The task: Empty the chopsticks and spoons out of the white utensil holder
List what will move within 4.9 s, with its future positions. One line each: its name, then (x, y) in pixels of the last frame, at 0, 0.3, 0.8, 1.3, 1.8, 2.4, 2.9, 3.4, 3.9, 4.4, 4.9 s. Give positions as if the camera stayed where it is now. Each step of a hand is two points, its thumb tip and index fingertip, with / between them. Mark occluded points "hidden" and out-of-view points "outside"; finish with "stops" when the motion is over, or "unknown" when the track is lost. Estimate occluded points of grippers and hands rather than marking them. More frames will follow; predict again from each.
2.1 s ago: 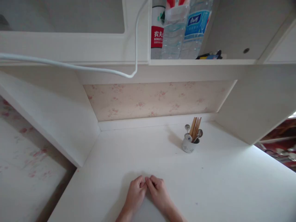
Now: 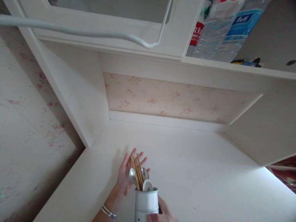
white perforated metal utensil holder: hidden (148, 202) (149, 198) (146, 203) (140, 208) (140, 212) (143, 216) (161, 213) (178, 210) (174, 206) (171, 207)
bunch of wooden chopsticks and spoons: hidden (137, 171) (135, 170) (135, 173) (136, 173) (135, 175) (139, 180) (126, 168) (124, 137) (129, 134) (127, 136)
left hand: (130, 154)/(136, 149) (128, 155)/(138, 153) (132, 156)/(136, 155) (133, 156)/(139, 158) (145, 173)/(139, 156) (141, 164)/(138, 156) (144, 167)/(141, 161) (129, 148)/(127, 145) (130, 131)/(130, 128) (134, 133)/(133, 130) unknown

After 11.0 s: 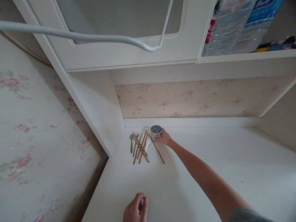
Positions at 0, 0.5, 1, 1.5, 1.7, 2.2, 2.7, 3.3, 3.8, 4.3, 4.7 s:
left hand: (146, 197)/(146, 202) (145, 196)/(146, 200) (161, 183)/(155, 194) (188, 181)/(181, 188) (186, 181)/(179, 187) (186, 181)/(177, 187) (186, 182)/(177, 188) (187, 182)/(178, 188) (187, 181)/(178, 188) (186, 181)/(178, 188) (171, 158)/(170, 159)

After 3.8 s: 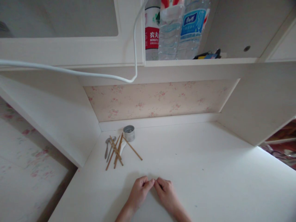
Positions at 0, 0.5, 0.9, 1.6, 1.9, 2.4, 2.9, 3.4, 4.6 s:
white perforated metal utensil holder: (129, 133) (129, 133) (129, 133) (129, 133) (129, 133) (129, 133) (129, 133) (129, 133) (157, 168)
bunch of wooden chopsticks and spoons: (116, 150) (116, 150) (116, 150) (117, 150) (116, 151) (115, 159) (116, 186) (117, 185) (115, 193)
left hand: (153, 179)/(145, 187) (153, 179)/(146, 187) (143, 158)/(142, 159) (126, 151)/(126, 147) (126, 146)/(122, 141) (122, 154)/(121, 149) (123, 185)/(123, 175) (122, 185)/(123, 175) (113, 179)/(114, 178)
right hand: (154, 180)/(157, 192) (154, 180)/(157, 192) (152, 180)/(157, 192) (152, 179)/(157, 191) (152, 178)/(158, 191) (152, 179)/(158, 192) (145, 175)/(148, 185) (130, 139)/(131, 131) (161, 181)/(159, 174)

